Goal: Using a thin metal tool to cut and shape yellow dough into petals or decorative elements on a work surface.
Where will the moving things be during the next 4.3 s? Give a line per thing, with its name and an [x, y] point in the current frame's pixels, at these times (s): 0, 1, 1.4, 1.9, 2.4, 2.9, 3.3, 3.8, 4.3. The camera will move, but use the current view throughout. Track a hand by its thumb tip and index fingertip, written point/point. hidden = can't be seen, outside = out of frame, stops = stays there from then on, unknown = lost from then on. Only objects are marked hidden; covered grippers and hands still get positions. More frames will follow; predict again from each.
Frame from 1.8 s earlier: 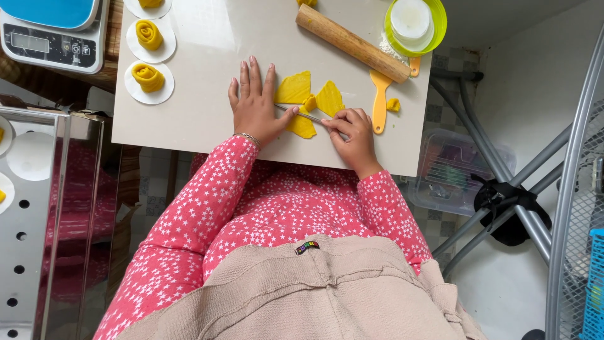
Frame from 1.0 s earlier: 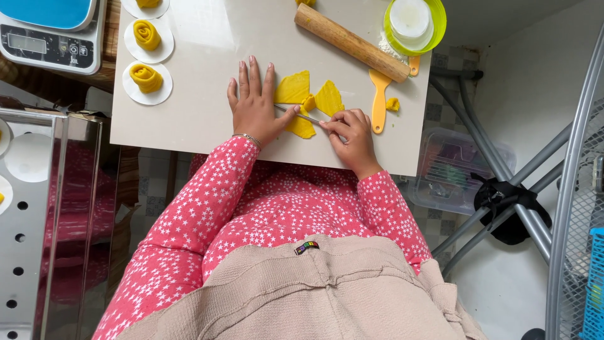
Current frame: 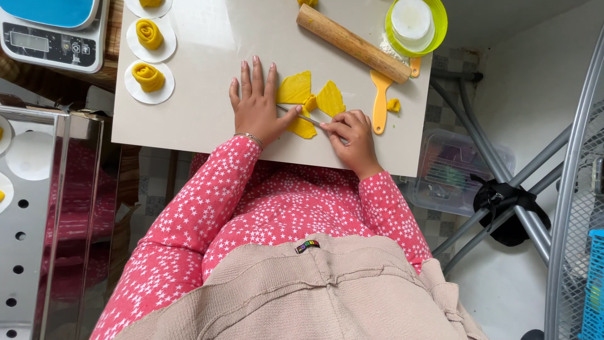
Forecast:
left hand: [300, 106]/[273, 65] [297, 110]/[276, 66] [296, 109]/[276, 68] [286, 118]/[284, 89] [301, 142]/[302, 114] [301, 142]/[304, 114] [298, 142]/[303, 116] stops
right hand: [327, 128]/[321, 125] [327, 129]/[322, 126] [326, 131]/[323, 128] [330, 125]/[329, 125] [331, 133]/[320, 125] [306, 145]/[307, 119] [306, 146]/[304, 124] [308, 147]/[303, 127] [309, 149]/[303, 131]

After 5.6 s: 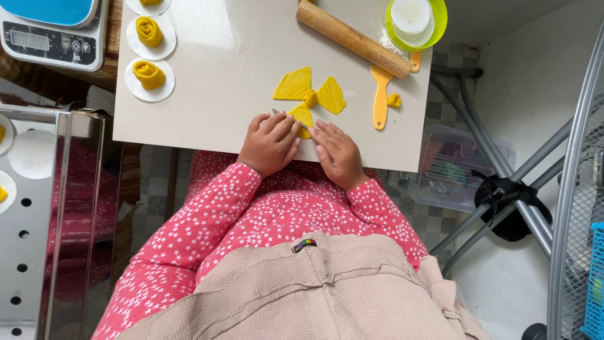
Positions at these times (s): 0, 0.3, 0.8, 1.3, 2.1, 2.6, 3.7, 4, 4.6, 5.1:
thin metal rod: [310, 129] [309, 130] [309, 132] [308, 134] [307, 136] [305, 136] [303, 140] [302, 142] [314, 123] [318, 122]
left hand: [298, 140]/[299, 124] [298, 140]/[300, 122] [299, 141]/[300, 124] [298, 143]/[299, 127] [298, 144]/[298, 130] [298, 144]/[296, 132] [297, 147]/[295, 133] [298, 149]/[295, 136] [300, 139]/[298, 109] [305, 140]/[299, 106]
right hand: [319, 147]/[309, 132] [322, 143]/[317, 132] [320, 146]/[316, 137] [323, 145]/[316, 142] [322, 149]/[314, 145] [320, 147]/[313, 144] [319, 150]/[313, 148] [318, 152]/[315, 149] [327, 139]/[322, 131] [328, 138]/[323, 131]

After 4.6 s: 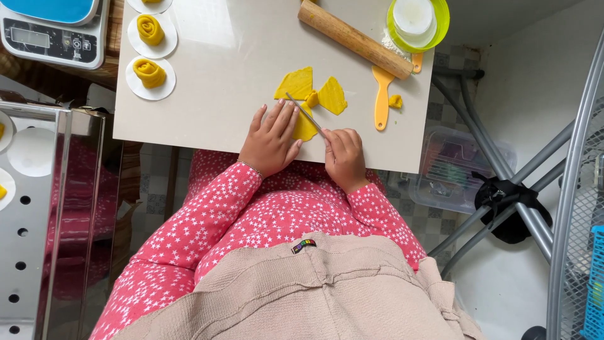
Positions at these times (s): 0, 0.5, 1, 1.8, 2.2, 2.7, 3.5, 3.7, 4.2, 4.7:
left hand: [300, 139]/[299, 110] [305, 140]/[300, 106] [309, 141]/[308, 108] [305, 138]/[307, 114] [306, 139]/[310, 112] [311, 139]/[313, 111] [307, 139]/[310, 113] [310, 139]/[313, 110] [308, 140]/[311, 114] [304, 139]/[309, 117]

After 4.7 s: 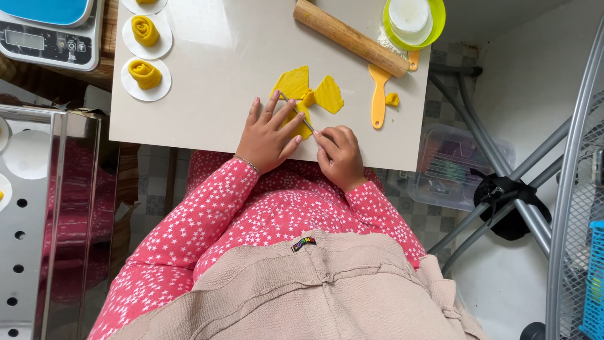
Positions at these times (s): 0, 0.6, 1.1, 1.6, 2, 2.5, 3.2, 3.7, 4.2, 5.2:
left hand: [300, 138]/[305, 116] [305, 139]/[309, 110] [319, 139]/[320, 108] [310, 146]/[311, 116] [315, 140]/[316, 111] [306, 145]/[309, 117] [299, 146]/[304, 119] [313, 152]/[319, 127] [300, 156]/[309, 134] [307, 158]/[314, 130]

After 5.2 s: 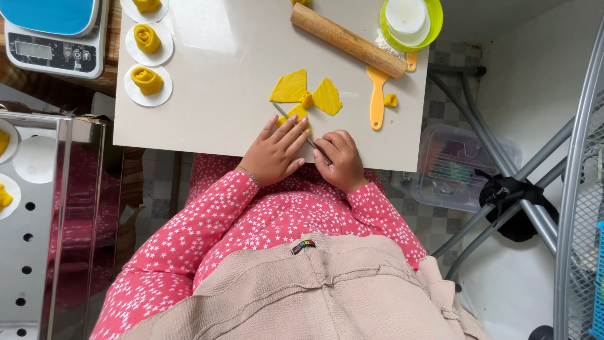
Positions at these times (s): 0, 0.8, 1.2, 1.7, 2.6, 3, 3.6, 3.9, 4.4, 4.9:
thin metal rod: [302, 134] [297, 139] [291, 141] [287, 144] [290, 143] [301, 130] [316, 118] [315, 118] [316, 116] [319, 111]
left hand: [305, 160]/[312, 132] [298, 159]/[305, 135] [291, 160]/[298, 139] [284, 164]/[291, 144] [286, 163]/[294, 138] [297, 152]/[296, 122] [306, 137]/[296, 107] [301, 137]/[292, 110] [298, 135]/[292, 111] [298, 134]/[289, 105]
right hand: [315, 150]/[314, 142] [317, 150]/[317, 142] [310, 157]/[314, 145] [304, 165]/[305, 156] [305, 160]/[302, 154] [321, 145]/[317, 140] [333, 134]/[327, 126] [332, 134]/[327, 126] [335, 133]/[327, 124] [341, 134]/[328, 129]

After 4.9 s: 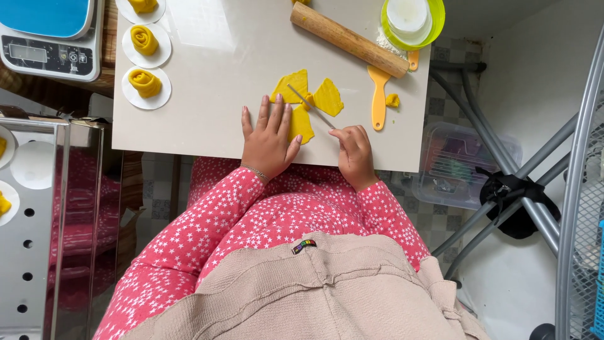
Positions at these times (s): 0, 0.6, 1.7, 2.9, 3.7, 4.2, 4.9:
thin metal rod: [320, 113] [335, 100] [304, 113] [297, 119] [294, 121] [292, 123] [290, 125]
right hand: [343, 137]/[329, 132] [349, 132]/[335, 124] [320, 137]/[310, 122] [312, 144]/[305, 127] [309, 148]/[302, 132] [308, 150]/[301, 135] [306, 153]/[299, 138]

